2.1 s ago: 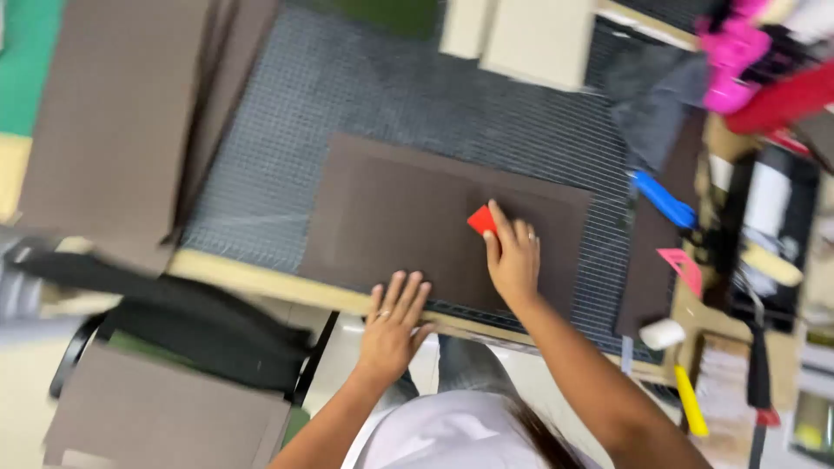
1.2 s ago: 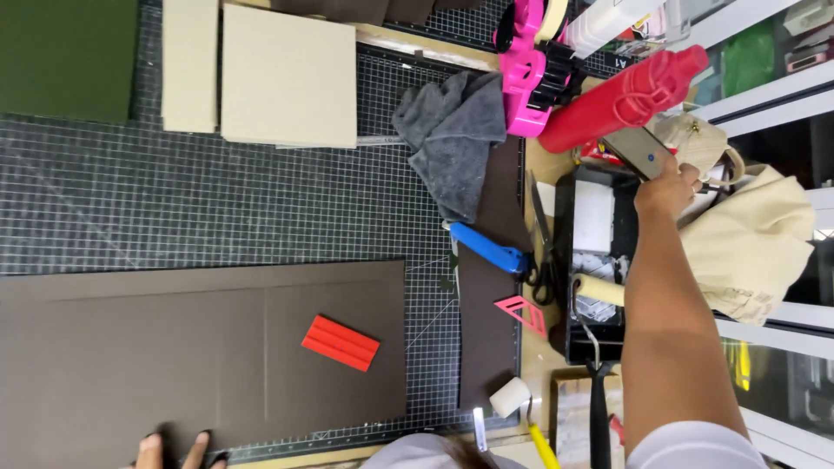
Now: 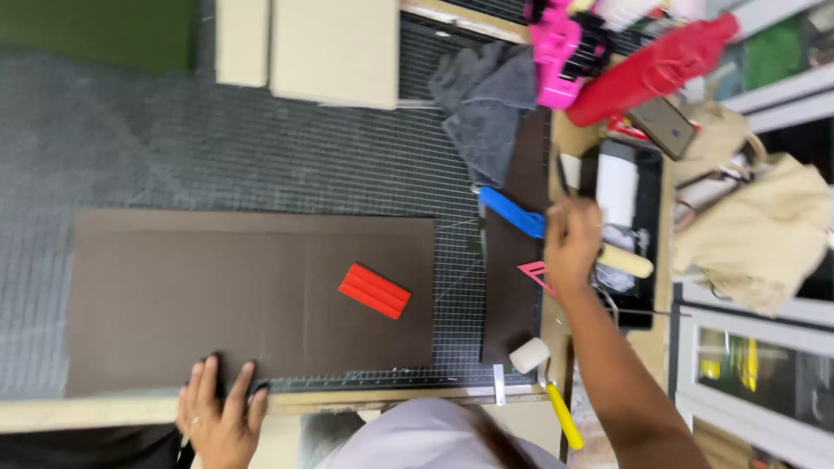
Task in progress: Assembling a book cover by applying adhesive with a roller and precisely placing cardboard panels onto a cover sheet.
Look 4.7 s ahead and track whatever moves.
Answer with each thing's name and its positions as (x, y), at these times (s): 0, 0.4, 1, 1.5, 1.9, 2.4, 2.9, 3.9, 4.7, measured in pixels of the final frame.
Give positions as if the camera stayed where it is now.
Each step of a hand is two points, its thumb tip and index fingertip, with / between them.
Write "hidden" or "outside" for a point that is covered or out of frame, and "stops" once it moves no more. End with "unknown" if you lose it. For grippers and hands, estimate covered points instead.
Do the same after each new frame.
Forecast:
red plastic squeegee: (374, 290) (360, 289) (300, 227) (265, 273) (257, 222) (187, 229) (292, 283) (255, 279) (132, 318)
left hand: (263, 389)/(248, 365) (260, 395)/(246, 376) (251, 407)/(237, 380) (243, 419)/(230, 388) (235, 419)/(223, 389) (210, 413)/(194, 384) (205, 416)/(191, 385) (208, 412)/(194, 383) (208, 421)/(191, 390)
right hand: (554, 212)/(550, 203) (358, 302)/(363, 273) (303, 256)/(299, 229) (277, 283)/(256, 260) (269, 245)/(258, 219) (198, 253)/(210, 232) (299, 290)/(289, 264) (273, 283)/(246, 260) (148, 335)/(107, 317)

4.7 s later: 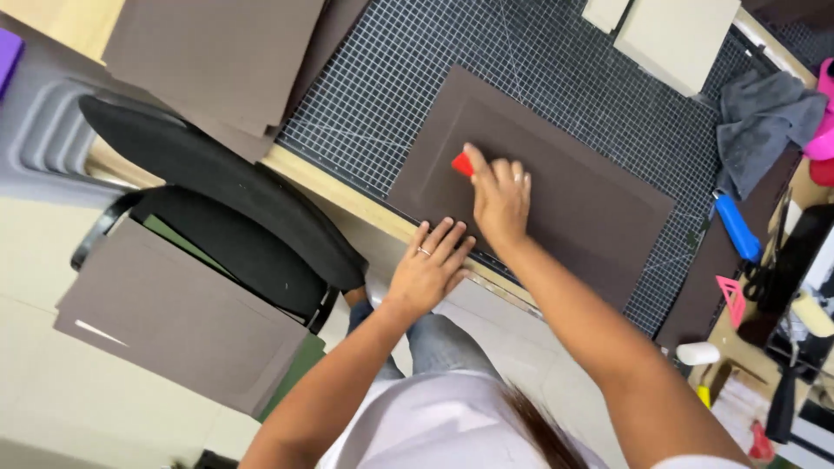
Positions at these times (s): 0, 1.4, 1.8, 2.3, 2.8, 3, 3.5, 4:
red plastic squeegee: (464, 164) (428, 194) (426, 187) (474, 118) (446, 193) (481, 126) (430, 186) (569, 197)
left hand: (472, 269)/(474, 239) (471, 266)/(470, 241) (471, 266)/(469, 244) (473, 264)/(473, 239) (474, 263)/(473, 238) (474, 263)/(473, 237) (472, 263)/(468, 240) (507, 265)/(503, 223)
right hand: (471, 182)/(462, 153) (455, 198)/(445, 179) (454, 190)/(440, 170) (482, 144)/(487, 119) (472, 190)/(459, 169) (483, 151)/(481, 123) (453, 194)/(440, 171) (559, 204)/(587, 175)

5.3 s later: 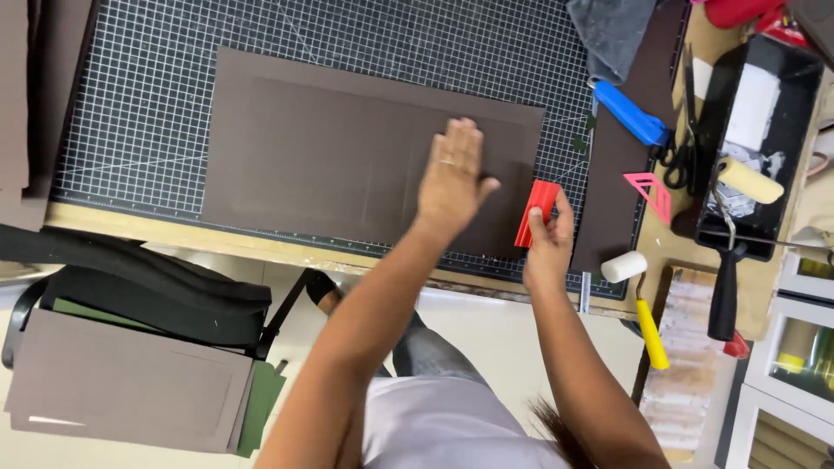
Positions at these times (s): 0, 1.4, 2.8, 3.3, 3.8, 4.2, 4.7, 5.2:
red plastic squeegee: (537, 212) (523, 111) (558, 102) stops
brown cover with glued panels: (371, 154) (371, 154) (343, 189) (302, 234) outside (22, 452) stops
plain brown cover sheet: (12, 91) (12, 91) (12, 91) (12, 91) (12, 91) (12, 91) (12, 91) outside
left hand: (498, 184)/(477, 136) (444, 261)/(445, 220) (353, 296)/(310, 287) (285, 278)/(272, 273) outside (130, 319)/(116, 313) (52, 119)/outside outside
right hand: (536, 212)/(559, 192) (531, 120)/(529, 90) (415, 167)/(420, 136) (417, 192)/(418, 166) (357, 198)/(355, 161) (384, 221)/(383, 189) (390, 252)/(394, 219) (358, 262)/(364, 230)

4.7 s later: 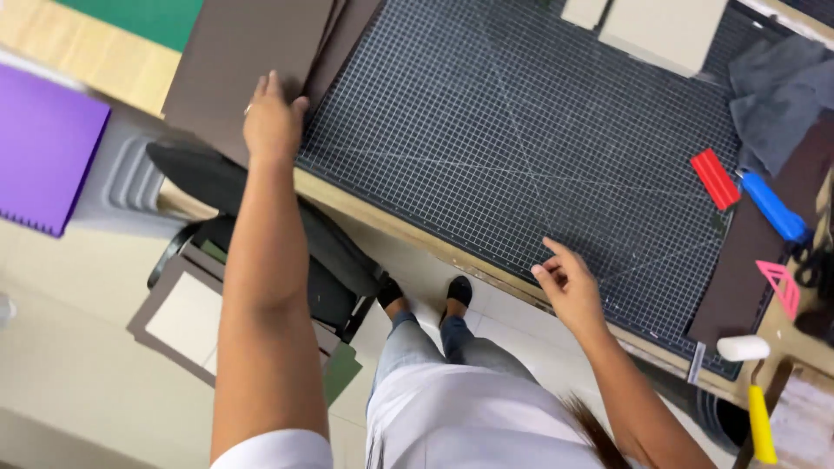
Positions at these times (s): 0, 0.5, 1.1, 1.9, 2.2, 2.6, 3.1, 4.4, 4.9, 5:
plain brown cover sheet: (250, 59) (256, 21) (366, 139) (481, 184) (490, 175) (560, 157) (583, 161) outside outside outside
left hand: (305, 101)/(277, 79) (272, 98)/(267, 84) (385, 264)/(408, 253) (354, 186)/(344, 156) (389, 85)/(390, 21) outside outside (679, 212)/(666, 224) outside outside
right hand: (537, 269)/(546, 242) (512, 269)/(522, 244) (447, 205)/(429, 186) (605, 257)/(612, 255) (680, 260)/(686, 262) (771, 255)/(785, 250) (766, 223)/(772, 210) outside outside outside

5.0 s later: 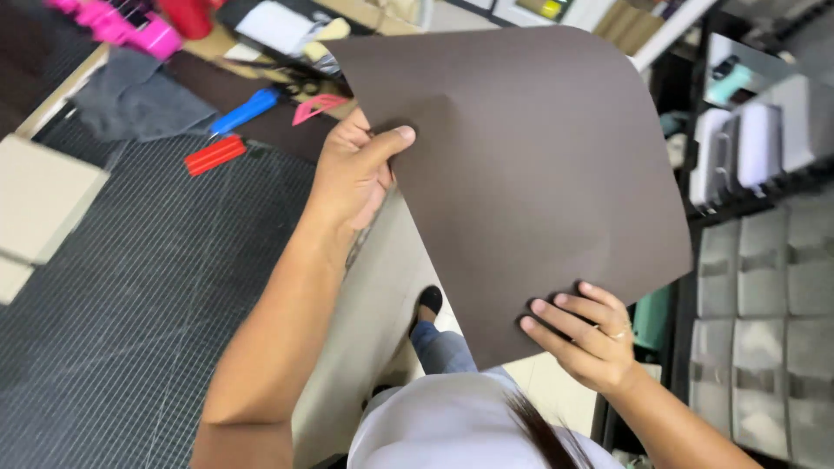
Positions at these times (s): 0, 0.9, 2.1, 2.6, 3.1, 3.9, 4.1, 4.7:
plain brown cover sheet: (528, 169) (721, 187) (751, 228) (637, 189) (440, 137) (159, 336) (150, 331) (142, 333)
left hand: (410, 134)/(409, 106) (668, 91)/(651, 86) (536, 164)/(536, 151) (460, 133)/(457, 122) (260, 169)/(260, 175) outside (92, 431)/outside (101, 398)/(49, 402)
right hand: (546, 324)/(526, 321) (667, 316)/(664, 311) outside (824, 239)/(833, 226) (602, 109)/(598, 90) (241, 211)/(229, 198) (240, 215)/(221, 198) (224, 234)/(208, 216)

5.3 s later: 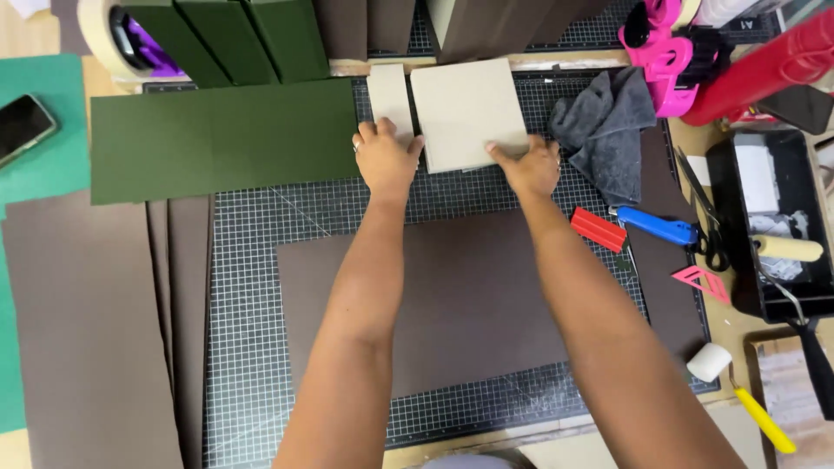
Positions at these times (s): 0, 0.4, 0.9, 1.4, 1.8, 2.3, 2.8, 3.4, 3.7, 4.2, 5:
square cream cardboard panel: (469, 115) (483, 107) (470, 106) (497, 117) (469, 259) (423, 309) (355, 306) (340, 312) (340, 312) (340, 312) (357, 310)
square cream cardboard panel: hidden hidden hidden (493, 121) (469, 263) (431, 308) (502, 291) (499, 297) (499, 294) (499, 294) (508, 285)
narrow cream cardboard spine strip: (390, 102) (391, 94) (392, 111) (392, 111) (392, 111) (392, 111) (392, 111) (392, 105) (394, 106) (401, 178) (428, 302)
left hand: (416, 141)/(391, 133) (407, 141)/(384, 121) (442, 139)/(427, 126) (452, 155)/(428, 136) (420, 294)/(411, 288) (384, 352)/(369, 337) (314, 355)/(294, 345) (415, 146)/(375, 124) (400, 146)/(379, 131) (416, 213)/(373, 186) (364, 343)/(320, 315)
right hand: (491, 147)/(527, 141) (515, 145)/(551, 136) (508, 147)/(522, 141) (528, 170)/(548, 160) (526, 302)/(523, 273) (479, 345)/(477, 317) (546, 331)/(550, 310) (539, 328)/(549, 314) (538, 324)/(547, 311) (540, 324)/(549, 311) (554, 312)/(559, 299)

